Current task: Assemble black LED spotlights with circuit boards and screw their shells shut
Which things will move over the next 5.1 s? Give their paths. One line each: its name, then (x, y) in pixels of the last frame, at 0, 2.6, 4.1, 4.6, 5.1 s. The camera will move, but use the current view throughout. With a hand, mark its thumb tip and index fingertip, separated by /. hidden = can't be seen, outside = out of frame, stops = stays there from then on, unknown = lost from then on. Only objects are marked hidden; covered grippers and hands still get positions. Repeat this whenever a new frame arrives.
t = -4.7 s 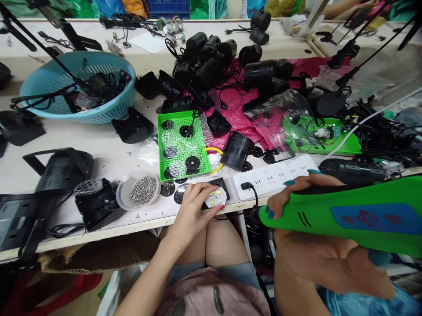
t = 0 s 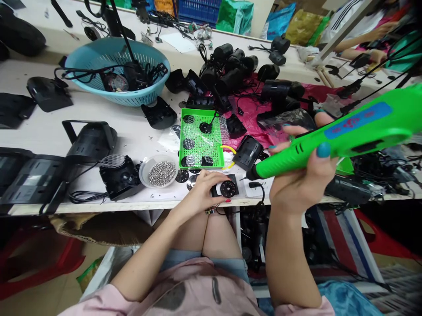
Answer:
green electric screwdriver: (336, 136) (325, 86) stops
round LED circuit board: hidden (225, 231) (220, 236) (219, 232) (201, 210)
black spotlight shell half with lens: (121, 177) (218, 231) (220, 234) (220, 228) (203, 216)
left hand: (228, 199)/(231, 181) (197, 219)/(209, 195) (219, 245)/(214, 200) (214, 236)/(213, 202) (194, 202)/(206, 199)
right hand: (312, 147)/(314, 120) (242, 241)/(252, 243) (240, 246)/(239, 249) (240, 243)/(235, 243) (238, 220)/(236, 200)

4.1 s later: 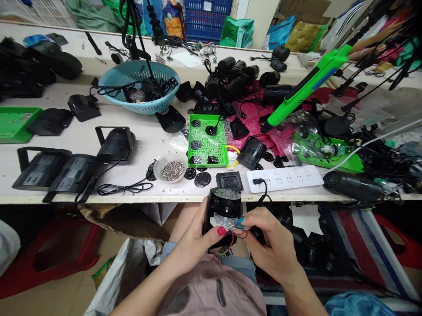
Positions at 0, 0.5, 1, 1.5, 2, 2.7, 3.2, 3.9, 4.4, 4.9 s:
round LED circuit board: (225, 222) (225, 219) (209, 202) (218, 205) (220, 209) (213, 200) (218, 203) (220, 207) (215, 196) (219, 200)
black spotlight shell half with lens: (224, 217) (224, 214) (209, 205) (216, 208) (217, 211) (213, 204) (218, 207) (221, 207) (215, 197) (219, 200)
left hand: (222, 224)/(219, 189) (218, 219)/(218, 192) (201, 192)/(212, 192) (214, 199)/(215, 200) (219, 206)/(215, 203) (206, 196)/(211, 199) (208, 197)/(214, 193) (224, 224)/(214, 186) (215, 211)/(206, 182) unknown
right hand: (242, 228)/(240, 225) (242, 225)/(237, 221) (241, 207)/(239, 191) (231, 213)/(225, 194) (235, 218)/(227, 196) (231, 229)/(226, 205) (234, 230)/(228, 234) (224, 223)/(229, 221) (248, 233)/(238, 220) (237, 219)/(228, 210)

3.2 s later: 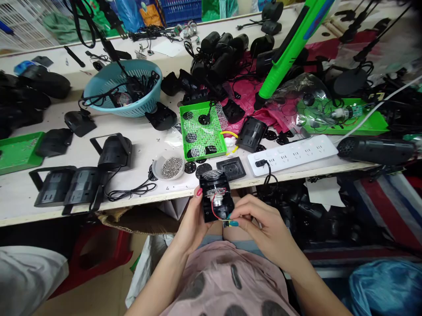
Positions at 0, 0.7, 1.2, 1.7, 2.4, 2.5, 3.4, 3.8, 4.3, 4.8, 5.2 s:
black spotlight shell half with lens: (217, 197) (221, 196) (215, 187) (219, 190) (214, 190) (210, 188) (216, 187) (203, 191) (199, 195) (205, 200) (201, 202)
black vented spotlight shell cover: (251, 134) (251, 134) (251, 134) (251, 134) (251, 134) (251, 134) (239, 168) (219, 188) (219, 192) (224, 199) (221, 201)
left hand: (204, 189)/(212, 183) (223, 214)/(212, 176) (216, 201)/(204, 174) unknown
right hand: (235, 218)/(229, 222) (227, 211)/(232, 208) (253, 218)/(242, 206) (239, 206)/(230, 198) (234, 215)/(233, 207) (234, 211)/(233, 201) (248, 191)/(237, 140) (227, 209)/(201, 175) (229, 214)/(204, 178) (235, 217)/(210, 182) (235, 220)/(210, 183)

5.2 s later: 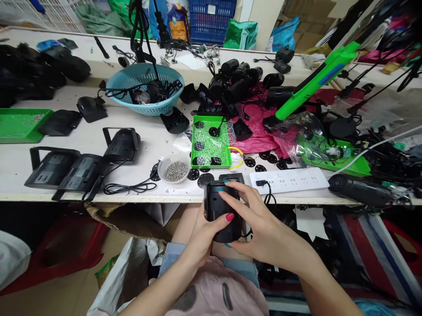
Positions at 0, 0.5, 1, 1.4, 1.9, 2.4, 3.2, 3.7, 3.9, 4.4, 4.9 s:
black vented spotlight shell cover: (224, 212) (229, 211) (229, 211) (231, 213) (229, 215) (228, 213) (228, 212) (230, 211) (235, 214) (233, 213) (228, 213)
left hand: (233, 210)/(221, 187) (235, 211)/(226, 189) (237, 213)/(227, 189) (239, 215)/(230, 192) (236, 216)/(228, 191) (233, 217)/(225, 188) (236, 216)/(227, 188) (236, 215)/(228, 185) (232, 213)/(228, 184) (242, 215)/(233, 185) (239, 214)/(227, 188)
right hand: (237, 233)/(220, 193) (242, 231)/(224, 192) (242, 231)/(225, 191) (243, 232)/(226, 193) (249, 235)/(225, 196) (249, 231)/(224, 193) (250, 231)/(224, 194) (250, 229)/(231, 192) (252, 233)/(234, 193) (254, 233)/(230, 194) (247, 237)/(225, 200)

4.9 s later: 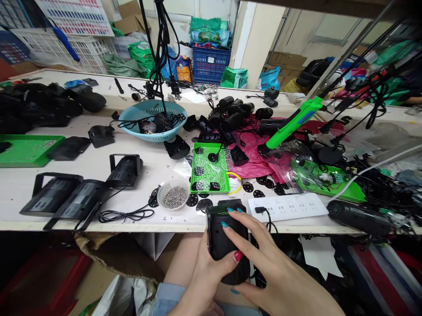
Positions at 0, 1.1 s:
black spotlight shell half with lens: (209, 239) (190, 214)
black vented spotlight shell cover: (229, 246) (209, 220)
left hand: (240, 247)/(228, 216) (205, 215)/(211, 211)
right hand: (250, 274)/(226, 231) (238, 247)/(233, 249)

